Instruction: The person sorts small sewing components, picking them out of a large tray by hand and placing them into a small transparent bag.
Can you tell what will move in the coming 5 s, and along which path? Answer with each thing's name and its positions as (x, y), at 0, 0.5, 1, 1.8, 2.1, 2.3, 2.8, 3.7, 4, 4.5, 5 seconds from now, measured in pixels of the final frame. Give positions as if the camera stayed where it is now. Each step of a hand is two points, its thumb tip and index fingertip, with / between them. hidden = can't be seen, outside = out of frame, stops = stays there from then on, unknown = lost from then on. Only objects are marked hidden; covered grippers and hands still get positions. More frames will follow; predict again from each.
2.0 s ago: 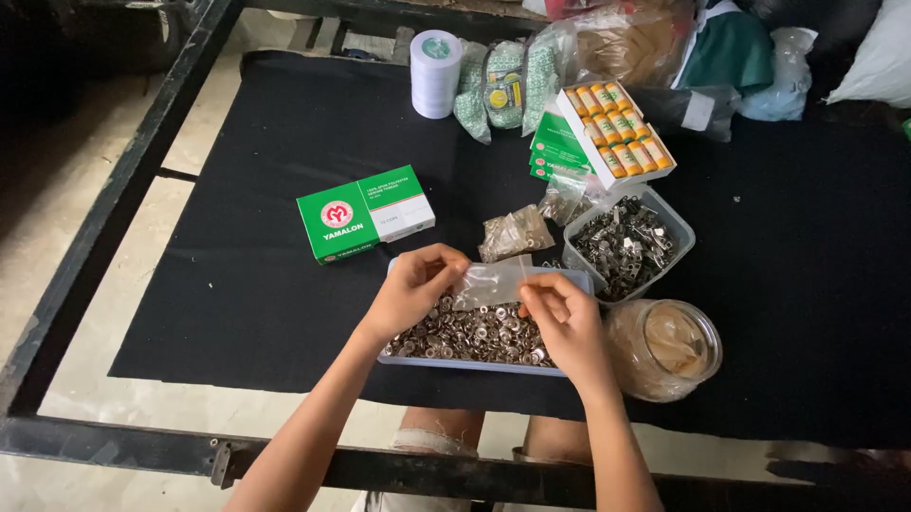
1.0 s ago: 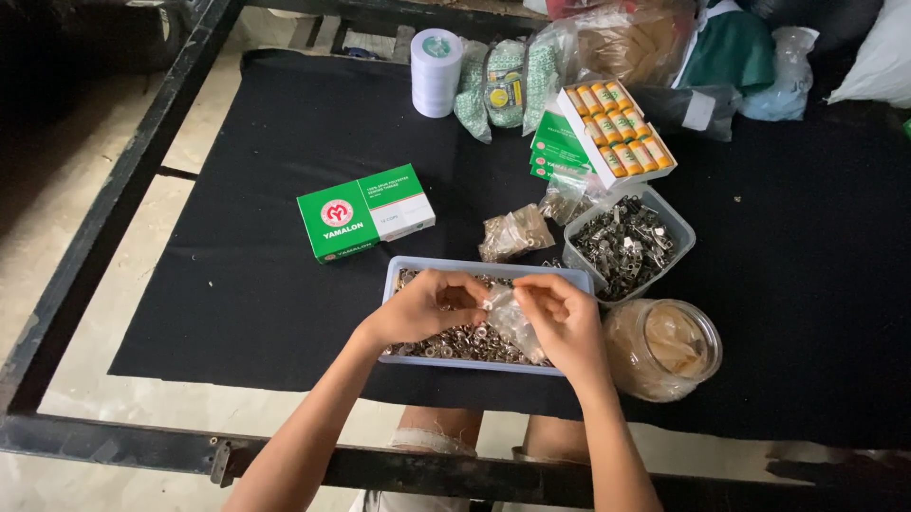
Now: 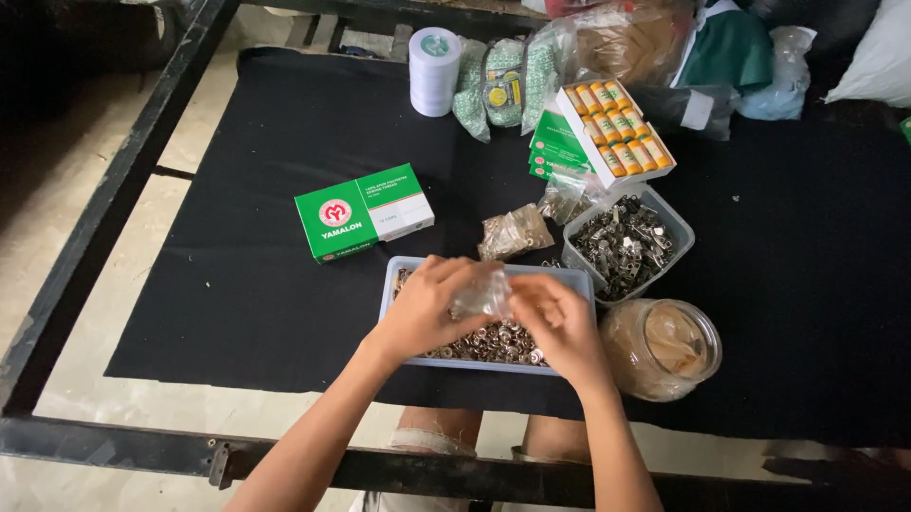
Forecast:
small transparent plastic bag: (481, 294) (466, 276) (478, 295) (473, 286) (474, 289) (474, 283) (469, 294) (437, 247) (424, 247) (422, 242) (470, 274)
left hand: (496, 320)/(492, 285) (471, 277)/(495, 257) (492, 319)/(498, 279) (488, 302)/(481, 270) (488, 301)/(484, 280) (483, 295)/(483, 276) (486, 288)/(488, 274) (430, 231)/(455, 231) (405, 225)/(443, 216) (403, 223)/(441, 216) (475, 274)/(483, 279)
right hand: (503, 305)/(502, 286) (516, 317)/(512, 298) (512, 306)/(508, 296) (519, 297)/(520, 285) (514, 305)/(506, 291) (501, 310)/(492, 291) (504, 309)/(497, 298) (487, 314)/(490, 304) (433, 338)/(431, 314) (428, 337)/(429, 320) (509, 321)/(509, 312)

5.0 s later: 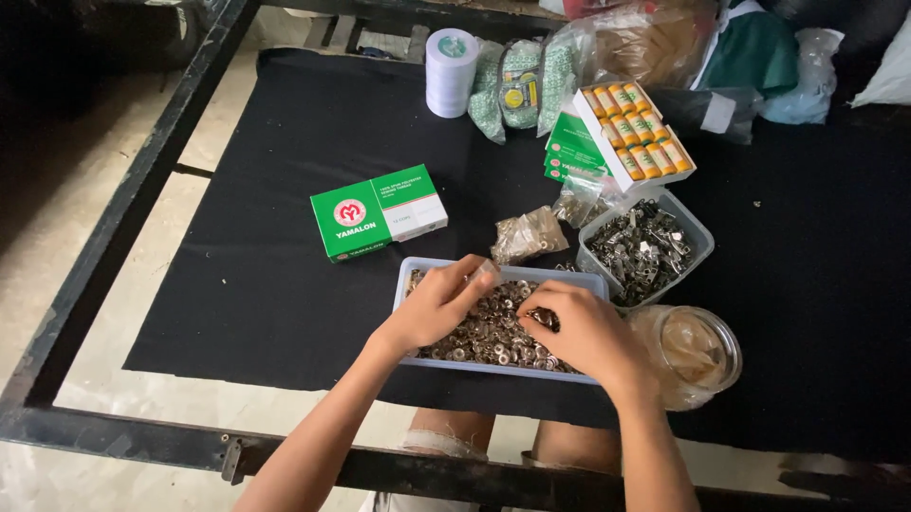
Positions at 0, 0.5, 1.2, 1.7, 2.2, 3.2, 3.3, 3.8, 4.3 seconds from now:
small transparent plastic bag: (483, 276) (475, 264) (486, 285) (486, 292) stops
left hand: (488, 276)/(496, 281) (481, 266)/(486, 268) (496, 291)/(502, 283) (509, 314)/(508, 268) (508, 311)/(511, 270) (501, 301)/(509, 283) (498, 298)/(504, 282) (501, 301)/(505, 277) (503, 309)/(507, 277)
right hand: (521, 324)/(521, 315) (507, 344)/(509, 316) (486, 357)/(486, 342) (534, 290)/(528, 285) (535, 283)/(521, 277) (504, 350)/(526, 302) (506, 348)/(526, 325) (523, 317)/(517, 312) (516, 332)/(519, 327)

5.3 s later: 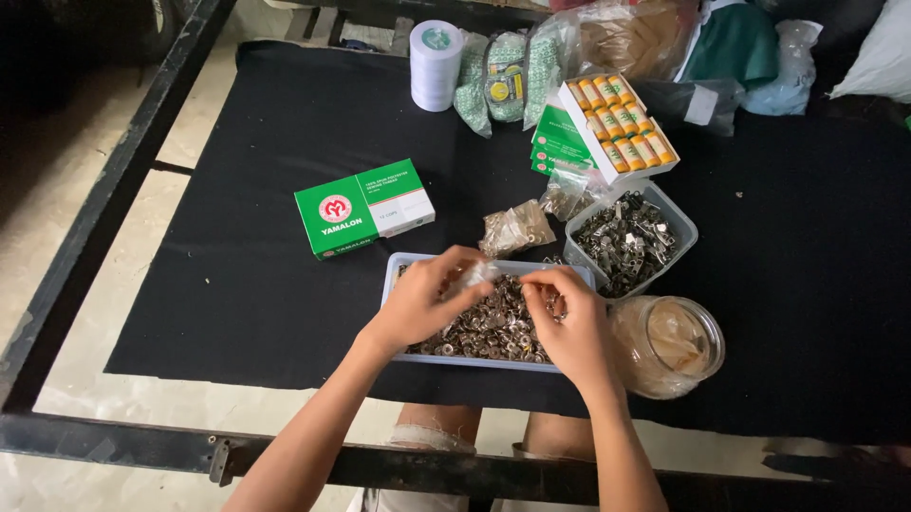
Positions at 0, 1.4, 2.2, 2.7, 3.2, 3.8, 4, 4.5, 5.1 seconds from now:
small transparent plastic bag: (471, 279) (465, 298) (460, 296) (465, 302) (464, 308) (460, 297) (461, 296) (461, 312) (461, 305)
left hand: (488, 294)/(486, 265) (484, 319)/(502, 275) (485, 302)/(492, 287) (488, 323)/(487, 292) (490, 327)/(489, 300) (485, 296)/(493, 289) (487, 294)/(498, 289) (483, 342)/(488, 308) (488, 334)/(492, 294)
right hand: (525, 287)/(522, 283) (504, 308)/(499, 300) (503, 320)/(502, 306) (529, 303)/(523, 290) (512, 307)/(502, 303) (509, 311)/(507, 292) (515, 306)/(509, 291) (515, 310)/(501, 289) (496, 334)/(496, 297)

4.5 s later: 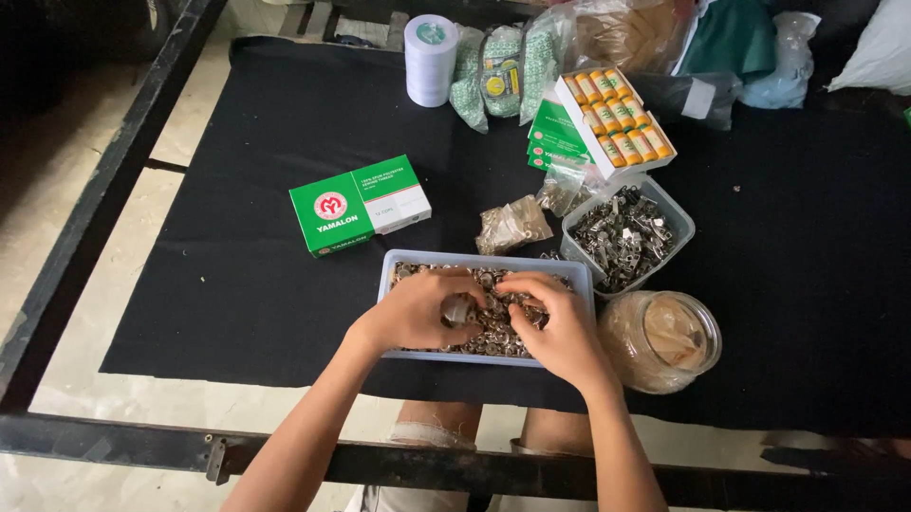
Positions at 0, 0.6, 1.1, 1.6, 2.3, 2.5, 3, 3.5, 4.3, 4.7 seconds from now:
small transparent plastic bag: (457, 307) (457, 300) (457, 294) (462, 302) (463, 299) (469, 291) (462, 293) (469, 294) (460, 284) (457, 286)
left hand: (479, 337)/(484, 303) (484, 330)/(488, 289) (478, 298)/(483, 287) (487, 323)/(489, 294) (495, 319)/(497, 276) (492, 300)/(494, 275) (490, 314)/(483, 275) (490, 305)/(491, 282) (473, 288)/(485, 286) (480, 297)/(487, 288)
right hand: (512, 305)/(497, 284) (492, 329)/(492, 292) (505, 312)/(499, 291) (523, 303)/(503, 281) (518, 298)/(507, 279) (514, 296)/(511, 274) (534, 290)/(523, 279) (524, 311)/(507, 300) (482, 334)/(497, 295) (498, 311)/(501, 296)

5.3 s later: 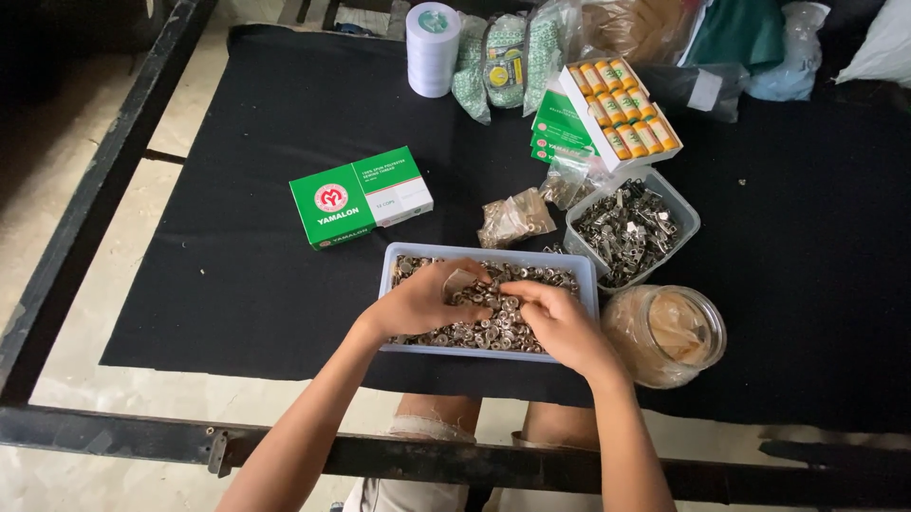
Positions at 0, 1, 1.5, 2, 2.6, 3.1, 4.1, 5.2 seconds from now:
left hand: (486, 314)/(491, 279) (478, 305)/(488, 286) (484, 345)/(495, 286) (475, 298)/(485, 283) (479, 329)/(480, 292) (475, 308)/(488, 285) (481, 305)/(493, 285) (475, 330)/(497, 284)
right hand: (524, 309)/(499, 288) (513, 303)/(496, 286) (492, 343)/(496, 288) (491, 309)/(502, 291) (493, 331)/(497, 289) (501, 309)/(495, 291) (493, 321)/(492, 310) (494, 327)/(482, 319)

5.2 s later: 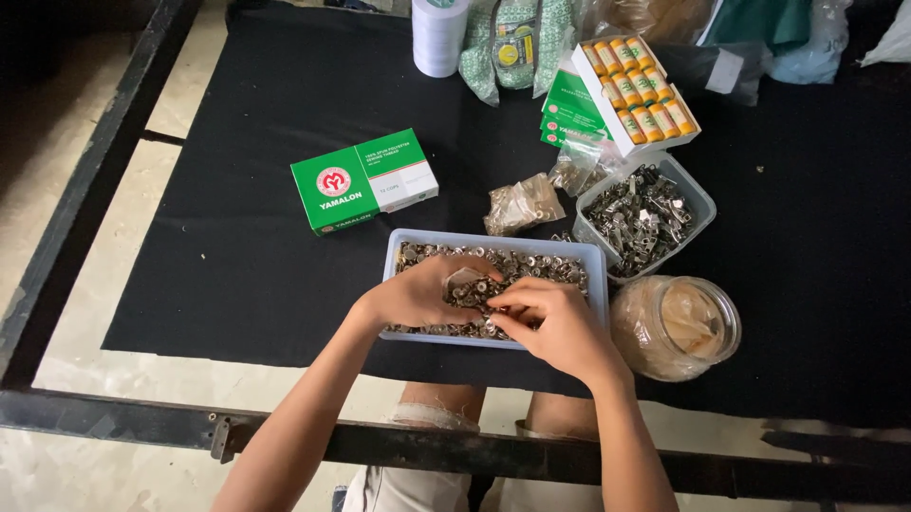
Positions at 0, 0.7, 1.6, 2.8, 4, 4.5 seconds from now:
left hand: (481, 320)/(504, 272) (495, 333)/(511, 282) (474, 322)/(500, 282) (480, 266)/(487, 244) (473, 261)/(480, 252) (476, 261)/(477, 254)
right hand: (501, 317)/(488, 308) (543, 276)/(541, 262) (505, 320)/(493, 321) (521, 285)/(520, 273) (532, 282)/(529, 277) (506, 309)/(488, 296)

